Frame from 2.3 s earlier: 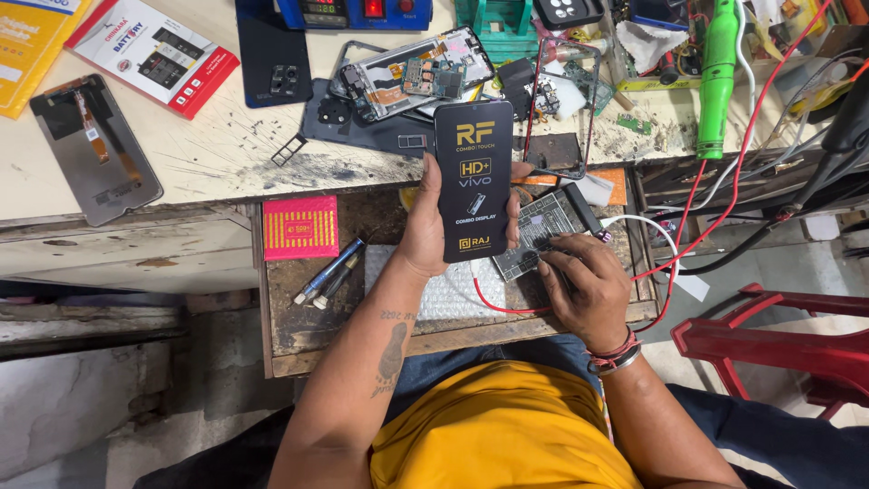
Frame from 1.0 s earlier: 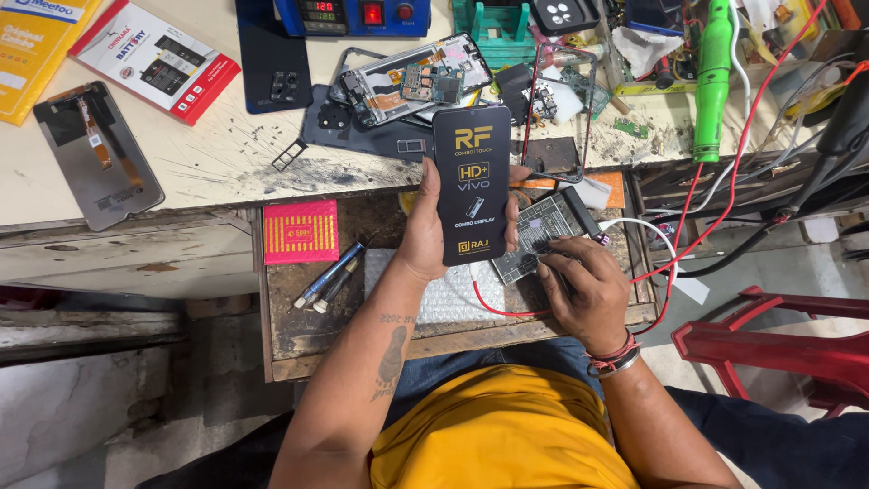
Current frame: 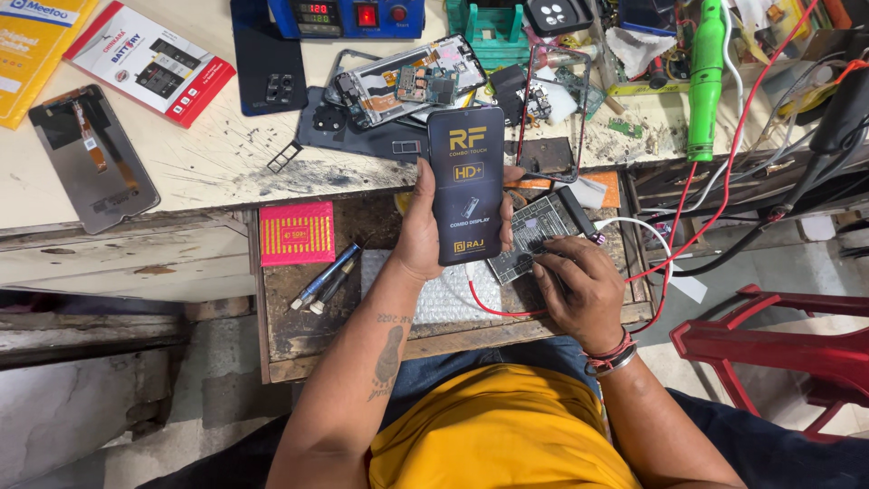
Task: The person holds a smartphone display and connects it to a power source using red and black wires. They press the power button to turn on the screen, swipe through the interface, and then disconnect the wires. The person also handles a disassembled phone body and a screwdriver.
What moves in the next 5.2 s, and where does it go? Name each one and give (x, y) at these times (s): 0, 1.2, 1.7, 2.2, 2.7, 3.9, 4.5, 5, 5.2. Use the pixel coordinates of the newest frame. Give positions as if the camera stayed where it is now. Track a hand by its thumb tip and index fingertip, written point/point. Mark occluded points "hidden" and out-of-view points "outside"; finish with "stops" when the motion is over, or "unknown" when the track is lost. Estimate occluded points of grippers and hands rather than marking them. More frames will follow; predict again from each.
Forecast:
smartphone with gold-printed screen film: (467, 186) (477, 188) stops
left hand: (412, 161)/(515, 170) (423, 161)/(519, 164) (434, 164)/(515, 167) (440, 169)/(520, 169) (442, 168)/(522, 173) (441, 168)/(524, 179) (434, 167)/(521, 172) stops
right hand: (537, 265)/(542, 256) (491, 269)/(502, 233) (490, 263)/(518, 217) (489, 265)/(525, 216) (489, 267)/(523, 223) (524, 343)/(436, 317) (542, 268)/(540, 259) (534, 271)/(534, 261) (533, 272)/(535, 260)

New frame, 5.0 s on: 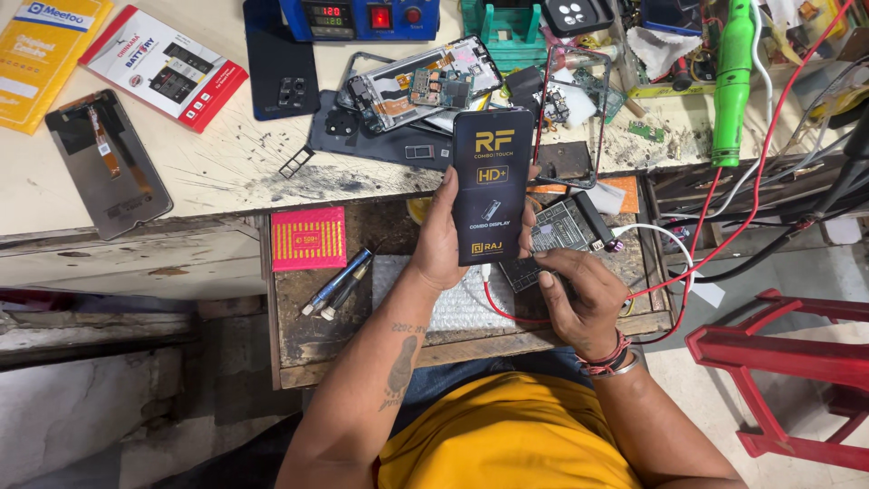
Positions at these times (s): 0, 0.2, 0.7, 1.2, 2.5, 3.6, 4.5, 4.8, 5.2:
right hand: (544, 269)/(544, 259) (543, 269)/(545, 258) (512, 261)/(517, 220) (528, 255)/(529, 219) (484, 282)/(487, 242) (514, 280)/(518, 247) (507, 282)/(512, 245) (500, 282)/(505, 242) (521, 282)/(522, 249)

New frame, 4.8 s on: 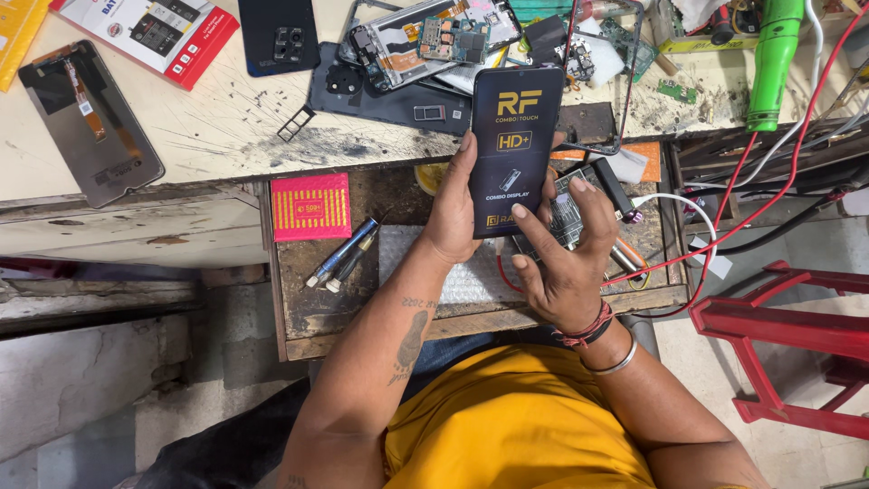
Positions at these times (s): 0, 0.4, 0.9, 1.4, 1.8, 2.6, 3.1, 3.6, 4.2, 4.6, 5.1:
left hand: (462, 131)/(547, 130) (460, 133)/(539, 129) (454, 127)/(548, 133) (454, 128)/(549, 132) (454, 130)/(548, 132) (458, 132)/(543, 138) (465, 134)/(542, 146) (468, 133)/(547, 143) (472, 132)/(545, 127) (466, 129)/(541, 125) (466, 138)/(518, 125)
right hand: (510, 252)/(517, 209) (533, 253)/(535, 218) (524, 246)/(523, 213) (539, 252)/(534, 223) (535, 252)/(530, 223) (501, 264)/(503, 219) (532, 150)/(559, 74) (563, 192)/(561, 158) (532, 215)/(535, 176) (519, 211)/(526, 166) (499, 183)/(514, 125)

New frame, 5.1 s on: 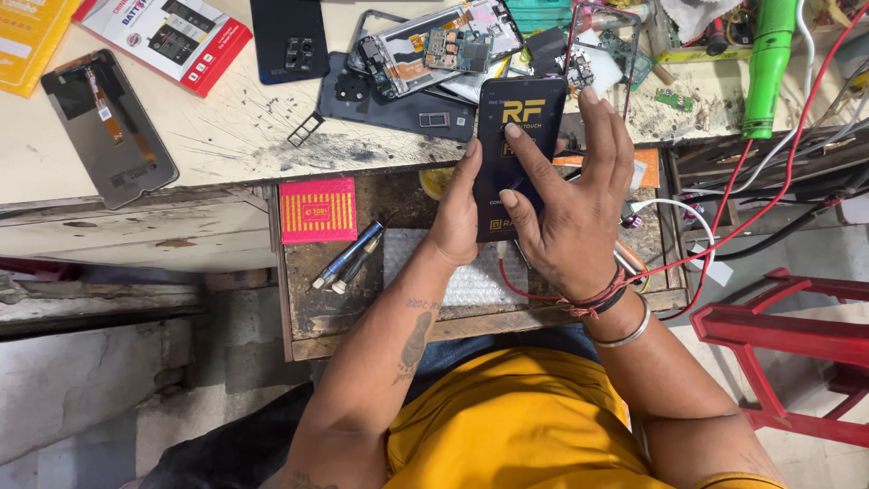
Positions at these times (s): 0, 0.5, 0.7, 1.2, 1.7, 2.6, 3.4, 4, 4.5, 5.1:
left hand: (468, 145)/(519, 132) (468, 140)/(540, 138) (468, 135)/(547, 139) (468, 134)/(550, 133) (469, 137)/(539, 130) (471, 135)/(545, 127) (474, 142)/(549, 140) (473, 141)/(534, 137) stops
right hand: (501, 189)/(515, 133) (549, 180)/(571, 126) (551, 195)/(566, 147) (524, 245)/(524, 206) (525, 223)/(532, 178) (536, 238)/(545, 190) (507, 243)/(519, 188) (514, 210)/(536, 143) (518, 202)/(543, 135) (492, 204)/(506, 141)

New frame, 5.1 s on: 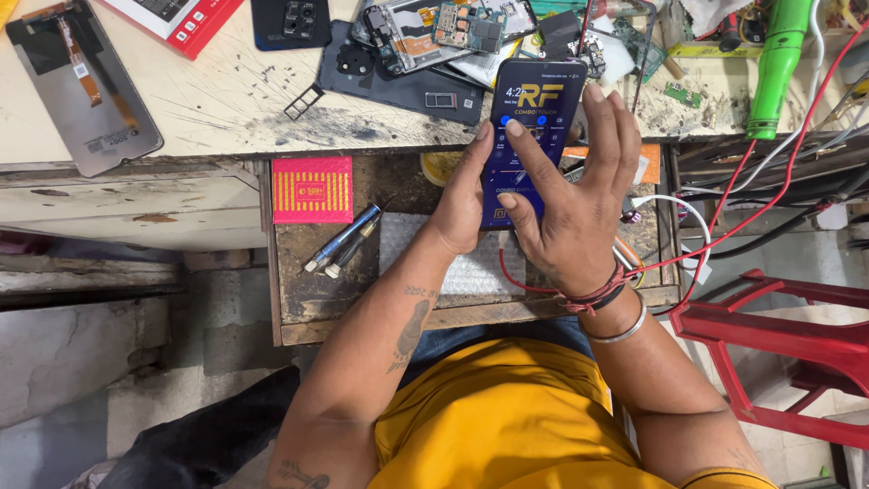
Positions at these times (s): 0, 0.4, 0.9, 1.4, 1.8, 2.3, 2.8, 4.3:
smartphone with gold-printed screen film: (531, 144) (529, 143) (522, 143) (519, 141) (514, 141) (515, 146) (515, 142) (513, 137)
left hand: (481, 123)/(542, 124) (482, 121)/(549, 128) (473, 121)/(546, 118) (469, 118)/(554, 124) (465, 120)/(550, 129) (470, 123)/(548, 131) (470, 115)/(554, 133) (463, 112)/(551, 123)
right hand: (495, 192)/(513, 128) (534, 202)/(545, 151) (520, 252)/(520, 220) (516, 255)/(515, 222) (511, 255)/(510, 223) (527, 243)/(532, 198) (588, 230)/(588, 170) (514, 254)/(509, 225)

